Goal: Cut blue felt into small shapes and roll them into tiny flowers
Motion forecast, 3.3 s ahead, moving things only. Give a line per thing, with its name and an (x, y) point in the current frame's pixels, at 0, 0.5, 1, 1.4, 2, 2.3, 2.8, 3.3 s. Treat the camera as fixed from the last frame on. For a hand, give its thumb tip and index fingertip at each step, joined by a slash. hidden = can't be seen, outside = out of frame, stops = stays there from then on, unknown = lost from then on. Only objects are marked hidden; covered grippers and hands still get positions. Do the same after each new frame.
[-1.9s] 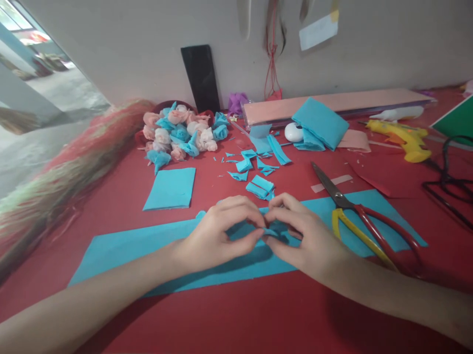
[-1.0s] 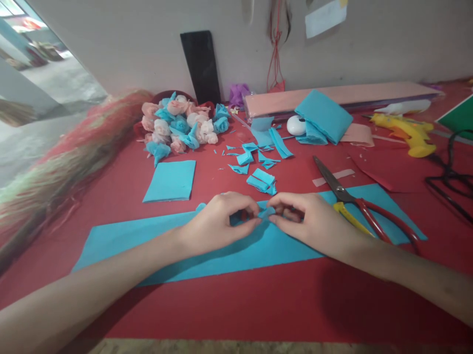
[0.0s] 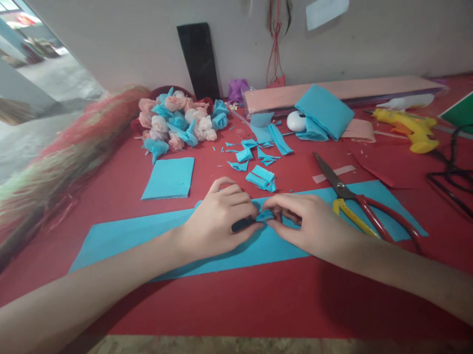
small rounded blue felt piece: (265, 215) (271, 217) (270, 225) (276, 229) (273, 242) (290, 172) (275, 186) (255, 172)
left hand: (260, 223)/(250, 223) (261, 218)/(255, 220) (263, 234)/(250, 238) (250, 232)/(255, 236) (250, 238)/(251, 245) (267, 267)/(250, 270) (257, 253)/(265, 239) (236, 209)/(235, 202)
right hand: (272, 219)/(263, 217) (268, 223)/(265, 224) (263, 229)/(260, 230) (268, 231)/(263, 229) (275, 233)/(266, 242) (291, 173)/(288, 174) (272, 181)/(269, 187) (256, 166)/(255, 169)

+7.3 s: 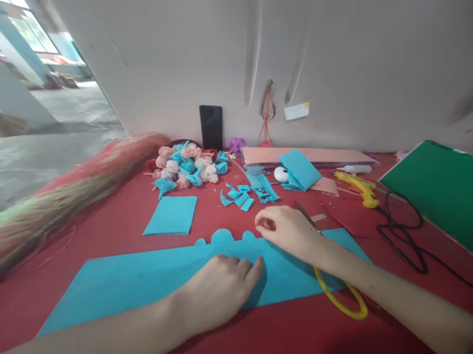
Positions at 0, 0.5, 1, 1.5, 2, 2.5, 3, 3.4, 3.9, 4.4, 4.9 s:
folded blue felt square: (171, 215) (171, 215) (171, 215) (171, 215) (170, 216) (183, 186) (216, 208) (232, 234) (262, 255) (266, 203) (258, 219)
left hand: (242, 280)/(260, 264) (241, 280)/(259, 263) (244, 278)/(262, 260) (236, 253)/(236, 255) (163, 203)/(154, 209) (175, 185)/(181, 171) (204, 195)/(208, 197) (212, 193)/(216, 219) (244, 235)/(244, 243) (241, 220)/(235, 229) (246, 223)/(239, 228)
right hand: (255, 223)/(261, 224) (262, 247)/(262, 250) (264, 247)/(258, 251) (264, 247)/(257, 251) (261, 247)/(251, 249) (256, 248)/(248, 247) (233, 200)/(250, 222) (254, 222)/(279, 247) (273, 215)/(263, 217) (277, 220)/(285, 231) (277, 233)/(276, 234)

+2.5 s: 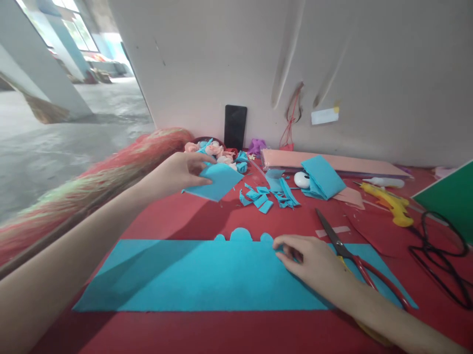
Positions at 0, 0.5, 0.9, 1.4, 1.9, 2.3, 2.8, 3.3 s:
folded blue felt square: (216, 181) (259, 205) (273, 233) (301, 258) (305, 206) (293, 221) (294, 276) (299, 234)
left hand: (211, 179)/(215, 166) (256, 192)/(256, 194) (264, 191)/(263, 216) (288, 235)/(287, 243) (283, 220)/(276, 228) (288, 223)/(277, 228) unknown
right hand: (284, 250)/(276, 249) (280, 200)/(296, 224) (303, 223)/(328, 252) (319, 219)/(304, 220) (322, 225)/(328, 238) (317, 238)/(314, 239) (315, 246)/(313, 248) (331, 232)/(340, 243)

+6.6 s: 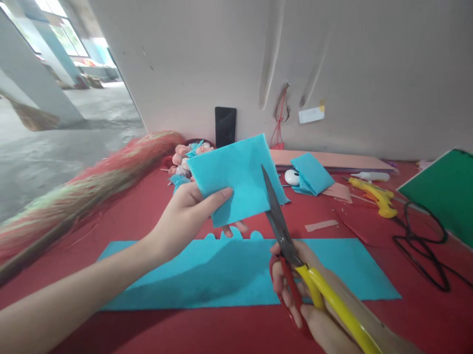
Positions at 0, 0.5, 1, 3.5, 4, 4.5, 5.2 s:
folded blue felt square: (238, 180) (241, 185) (241, 185) (252, 218) (253, 222) (254, 226) (250, 199)
scissors with yellow and red handles: hidden (289, 250) (288, 252) hidden hidden (295, 241) (311, 210)
left hand: (235, 196)/(236, 221) (238, 200)/(240, 222) (238, 199)/(234, 224) (254, 215)/(254, 229) unknown

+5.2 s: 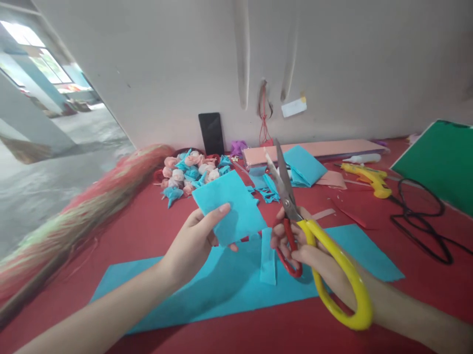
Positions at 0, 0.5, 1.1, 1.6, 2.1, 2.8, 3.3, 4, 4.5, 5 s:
folded blue felt square: (229, 207) (223, 208) (223, 211) (224, 212) (221, 203) (221, 190) (229, 201) (227, 191) (232, 200) (229, 195)
scissors with yellow and red handles: (291, 208) (285, 224) (278, 239) (279, 240) (282, 239) (283, 240) hidden hidden (291, 240) (290, 233)
left hand: (234, 207)/(233, 226) (235, 218)/(227, 236) (236, 223)/(229, 245) (238, 223)/(233, 242) (230, 216)/(223, 236) (223, 207)/(216, 225) (232, 220)/(223, 239) (223, 209)/(192, 231) (231, 220)/(220, 236) (225, 208)/(219, 219)

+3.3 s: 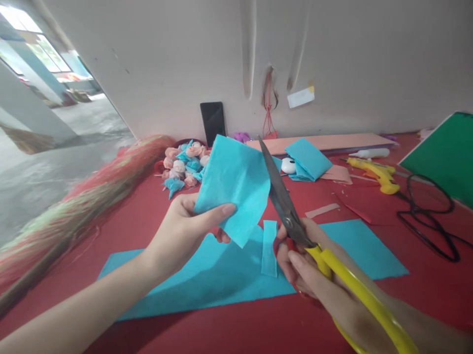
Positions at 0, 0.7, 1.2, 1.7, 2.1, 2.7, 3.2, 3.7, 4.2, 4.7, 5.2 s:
folded blue felt square: (234, 188) (231, 178) (236, 188) (233, 183) (230, 182) (226, 180) (235, 197) (235, 196) (269, 235) (274, 260) (266, 240)
scissors with yellow and red handles: hidden hidden (297, 232) (297, 224) (290, 219) (284, 228) (288, 227) (297, 208) (310, 186) (296, 202) (303, 196)
left hand: (236, 208)/(227, 228) (227, 197)/(193, 219) (235, 208)/(223, 224) (229, 196)/(222, 207) (225, 192)/(220, 197) (219, 183)/(215, 198) (223, 199)/(215, 213) (224, 198)/(223, 212) (229, 224)/(262, 199) (275, 263)/(281, 296) (274, 253)/(285, 279)

